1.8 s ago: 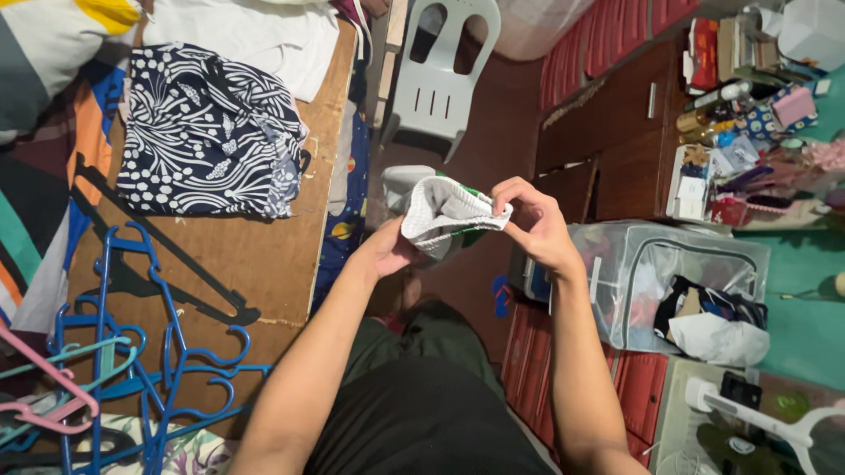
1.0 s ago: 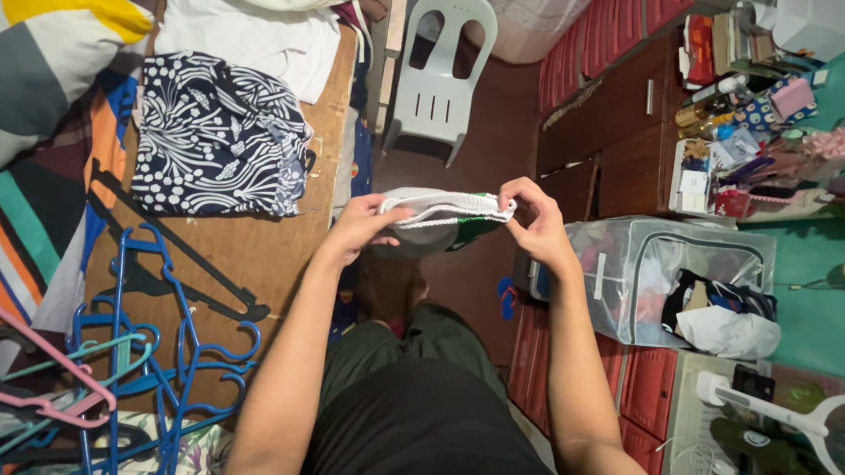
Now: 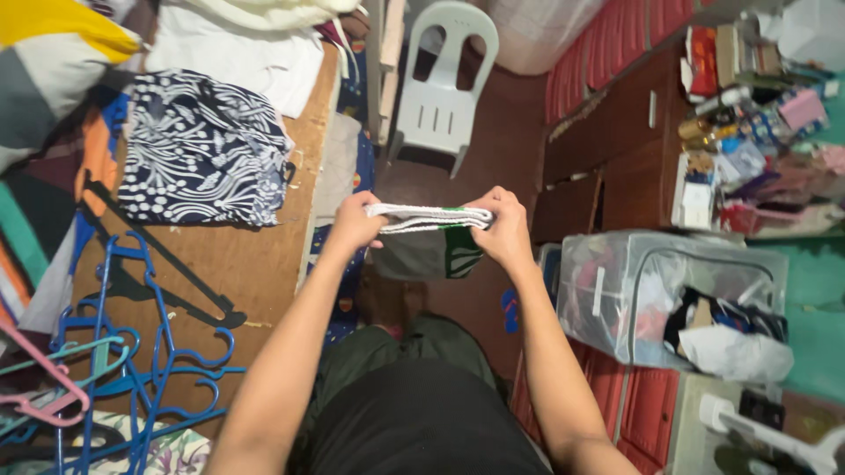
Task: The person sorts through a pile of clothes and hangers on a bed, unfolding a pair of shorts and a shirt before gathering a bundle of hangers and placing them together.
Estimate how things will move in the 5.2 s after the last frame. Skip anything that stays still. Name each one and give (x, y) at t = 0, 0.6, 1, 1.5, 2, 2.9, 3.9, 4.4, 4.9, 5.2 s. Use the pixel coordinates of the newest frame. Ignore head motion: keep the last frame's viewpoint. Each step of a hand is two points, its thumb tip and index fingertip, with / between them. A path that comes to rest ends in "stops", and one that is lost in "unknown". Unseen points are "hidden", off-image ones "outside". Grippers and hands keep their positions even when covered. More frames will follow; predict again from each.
white and green shorts: (426, 235) (333, 200) (78, 191) outside (78, 168) (174, 195) (232, 211) (193, 197) (108, 195) (123, 191)
left hand: (390, 223)/(385, 216) (320, 264)/(316, 216) outside outside (119, 252)/(87, 202) (263, 272)/(229, 218) (198, 174)/(185, 168) (104, 200)/(138, 161) outside (109, 246)/(114, 223)
right hand: (478, 227)/(464, 210) (390, 129)/(379, 120) (44, 8)/outside outside (186, 89)/(179, 92) (246, 161)/(251, 118) (291, 167)/(302, 147) (310, 149)/(301, 135) (225, 177)/(230, 161) (170, 154)/(178, 129)

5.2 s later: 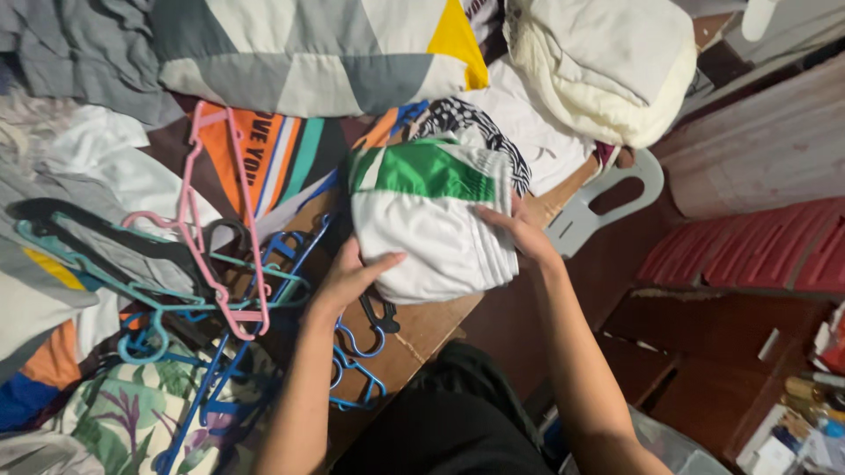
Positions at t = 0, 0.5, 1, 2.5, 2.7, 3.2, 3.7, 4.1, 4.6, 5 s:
white and green shorts: (433, 218) (437, 238) (456, 266) (403, 317) (397, 311) (380, 347) stops
pink plastic hanger: (222, 222) (222, 222) (222, 222) (222, 222) (222, 222) (222, 222) (222, 222) (222, 222) (261, 223) (280, 184)
blue plastic hanger: (264, 330) (264, 330) (264, 330) (264, 330) (262, 411) (198, 408) outside (194, 428) (238, 428) (239, 374)
blue plastic hanger: (231, 363) (231, 363) (231, 363) (231, 363) (277, 431) (222, 436) outside outside outside (170, 427)
left hand: (402, 257)/(394, 227) (431, 287)/(421, 268) (433, 306)/(409, 273) (363, 382)/(323, 341) (369, 384)/(333, 344) (277, 373)/(280, 357) (237, 434)/(236, 420) (253, 430)/(234, 413) (239, 463)/outside outside
right hand: (480, 209)/(483, 184) (481, 226)/(486, 183) (494, 234)/(495, 179) (414, 259)/(419, 212) (388, 326)/(359, 301) (362, 303)/(343, 273) (325, 365)/(312, 334) (302, 320)/(288, 293) (302, 210)/(309, 203) (294, 175)/(297, 178)

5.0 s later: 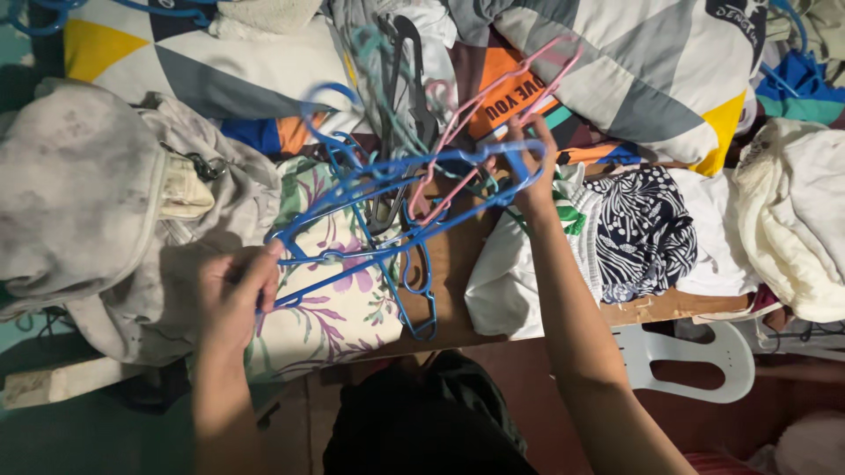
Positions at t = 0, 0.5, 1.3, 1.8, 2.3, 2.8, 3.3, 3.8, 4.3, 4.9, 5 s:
pink plastic hanger: (491, 125) (492, 145) (507, 119) (442, 203) (423, 206) (406, 215) (414, 231) (370, 222) (377, 189) (416, 200) (406, 206)
teal plastic hanger: (396, 112) (396, 112) (396, 112) (396, 112) (396, 112) (396, 112) (396, 112) (469, 123) (460, 172) (420, 231) (413, 238)
blue plastic hanger: (403, 211) (430, 168) (419, 95) (433, 145) (411, 192) (386, 184) (398, 205) (363, 202) (375, 202) (391, 210) (389, 205)
blue plastic hanger: (383, 191) (359, 204) (345, 224) stops
left hand: (274, 247)/(269, 283) (358, 221)/(355, 255) (366, 141)/(372, 177) (432, 232)/(440, 239) (414, 276)/(415, 279) (390, 275)/(386, 261) (394, 239)/(407, 254) (377, 240)/(372, 262) (422, 228)/(405, 223) (422, 216)/(416, 210) (415, 218)/(409, 212)
right hand: (512, 126)/(507, 130) (520, 152)/(513, 161) (527, 142)/(521, 151) (445, 242)/(450, 235) (440, 238)/(433, 225) (432, 219)/(419, 232) (427, 213)/(430, 213) (474, 183)/(481, 181) (447, 242)/(452, 248) (417, 262)/(426, 255) (452, 219)/(473, 210)

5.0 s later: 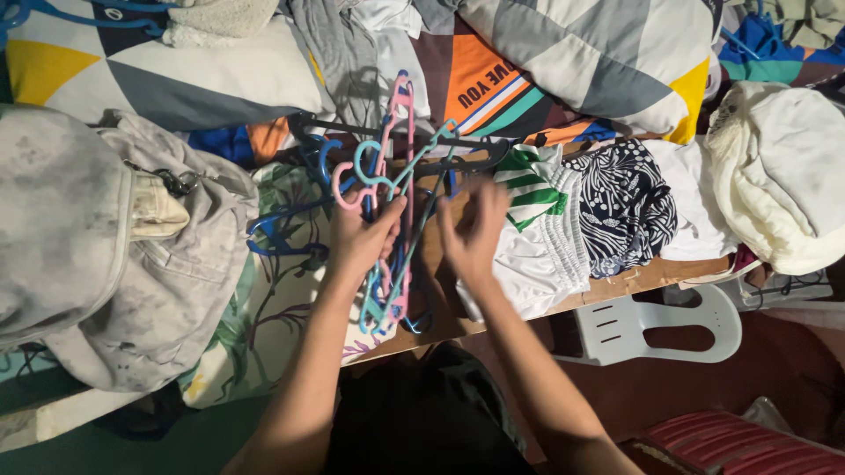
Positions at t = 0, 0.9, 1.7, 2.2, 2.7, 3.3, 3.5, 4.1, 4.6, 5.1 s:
pink plastic hanger: (393, 191) (402, 195) (411, 198) (405, 197) (432, 215) (429, 207) (403, 220) (326, 244) (322, 239) (400, 197)
teal plastic hanger: (403, 224) (401, 199) (430, 184) (430, 193) (481, 206) (479, 222) (440, 226) (327, 259) (333, 256) (458, 245)
blue plastic hanger: (376, 191) (389, 155) (406, 165) (396, 170) (418, 168) (423, 182) (399, 188) (318, 251) (320, 266) (407, 243)
black plastic hanger: (403, 145) (459, 145) (480, 146) (465, 144) (416, 104) (416, 104) (416, 104) (421, 129) (453, 143) (423, 225)
left hand: (405, 202)/(398, 197) (400, 205)/(387, 188) (407, 227)/(393, 199) (407, 207)/(402, 217) (405, 209)/(429, 203) (429, 238)/(425, 254) (418, 229)/(418, 207) (305, 215)/(317, 217) (289, 184)/(309, 175) (432, 173)/(438, 156)
right hand: (443, 200)/(463, 188) (481, 192)/(514, 163) (498, 191)/(536, 172) (485, 198)/(519, 181) (491, 196)/(534, 151) (457, 194)/(440, 180) (423, 181)/(414, 198) (422, 180)/(439, 173) (451, 182)/(466, 172) (429, 217)/(409, 218)

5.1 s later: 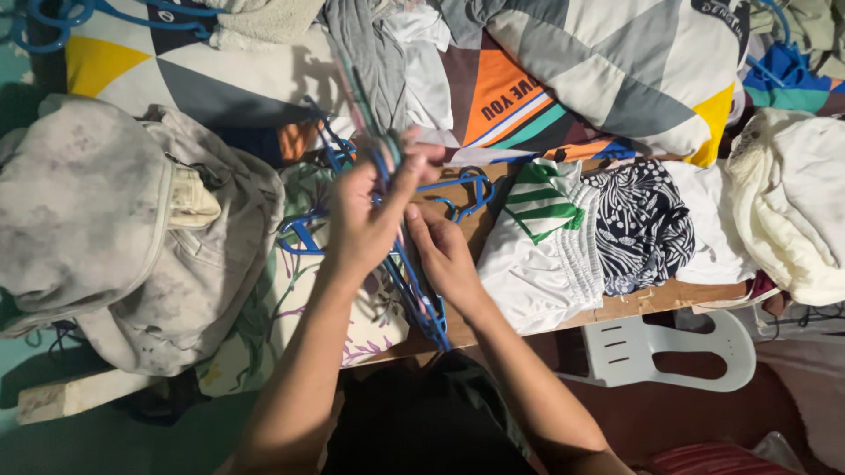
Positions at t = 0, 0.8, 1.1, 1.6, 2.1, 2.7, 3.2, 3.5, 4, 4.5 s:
pink plastic hanger: (385, 185) (305, 192) (304, 186) (257, 170) (445, 213) (339, 169) (338, 187) (385, 187) (395, 194) (359, 202)
teal plastic hanger: (392, 185) (320, 185) (314, 179) (267, 145) (455, 216) (347, 158) (346, 182) (391, 188) (399, 188) (367, 199)
blue plastic hanger: (389, 231) (299, 224) (297, 217) (261, 196) (441, 240) (338, 181) (331, 205) (381, 213) (386, 199) (351, 208)
blue plastic hanger: (389, 211) (380, 195) (405, 176) (533, 99) (509, 134) (386, 145) (355, 166) (403, 124) (422, 152) (373, 181)
blue plastic hanger: (403, 251) (403, 251) (403, 251) (403, 251) (403, 251) (421, 209) (426, 185) (445, 176) (412, 165) (381, 206)
black plastic hanger: (403, 211) (325, 181) (318, 174) (295, 122) (453, 171) (366, 127) (352, 167) (402, 169) (410, 186) (370, 189)
left hand: (417, 163)/(426, 149) (314, 147)/(329, 157) (303, 145)/(323, 136) (159, 99)/(217, 141) (471, 128)/(468, 105) (356, 79)/(360, 101) (363, 133)/(370, 144) (399, 128)/(407, 128) (417, 164)/(414, 130) (397, 148)/(397, 151)
right hand: (418, 213)/(400, 214) (406, 254)/(400, 235) (408, 224)/(413, 206) (506, 114)/(512, 136) (483, 131)/(478, 103) (435, 239)/(435, 232) (429, 209)/(436, 216) (446, 191)/(448, 202) (411, 205)/(417, 210) (470, 165)/(483, 152)

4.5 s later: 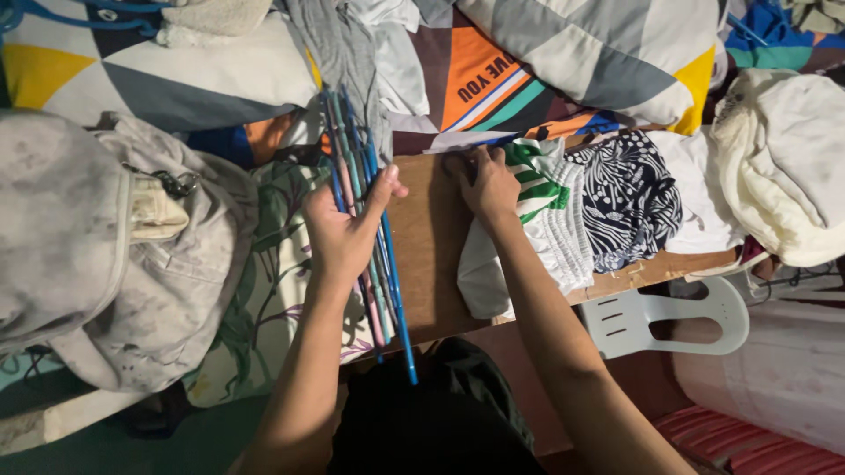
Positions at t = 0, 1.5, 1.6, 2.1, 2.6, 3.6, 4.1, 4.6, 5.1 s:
pink plastic hanger: (357, 231) (400, 234) (421, 222) (609, 313) (756, 423) (736, 421) outside (768, 448) (742, 358)
teal plastic hanger: (364, 227) (409, 232) (428, 224) (616, 318) (765, 426) (742, 424) outside (772, 451) (750, 360)
blue plastic hanger: (349, 237) (393, 232) (413, 224) (606, 311) (750, 417) (728, 420) outside (762, 447) (732, 360)
blue plastic hanger: (376, 231) (421, 246) (439, 246) (621, 339) (775, 432) (749, 434) outside (775, 460) (758, 361)
blue plastic hanger: (383, 244) (450, 273) (474, 271) (701, 387) outside (800, 468) outside outside (822, 395)
black plastic hanger: (370, 227) (415, 237) (434, 233) (619, 329) (769, 430) (744, 430) outside (773, 457) (752, 364)
black plastic hanger: (469, 172) (587, 252) (603, 255) (664, 337) (844, 466) (789, 474) outside outside (794, 411)
left hand: (391, 173)/(391, 175) (454, 173)/(453, 175) (471, 180)/(468, 179) (674, 311)/(671, 303) (804, 437)/(827, 423) outside outside outside (837, 449)/(793, 434)
right hand: (462, 172)/(474, 157) (629, 183)/(641, 174) (651, 199)/(668, 195) (731, 318)/(735, 327) (811, 430)/(829, 430) (701, 444)/(738, 445) outside (713, 466)/outside (707, 396)/(720, 399)

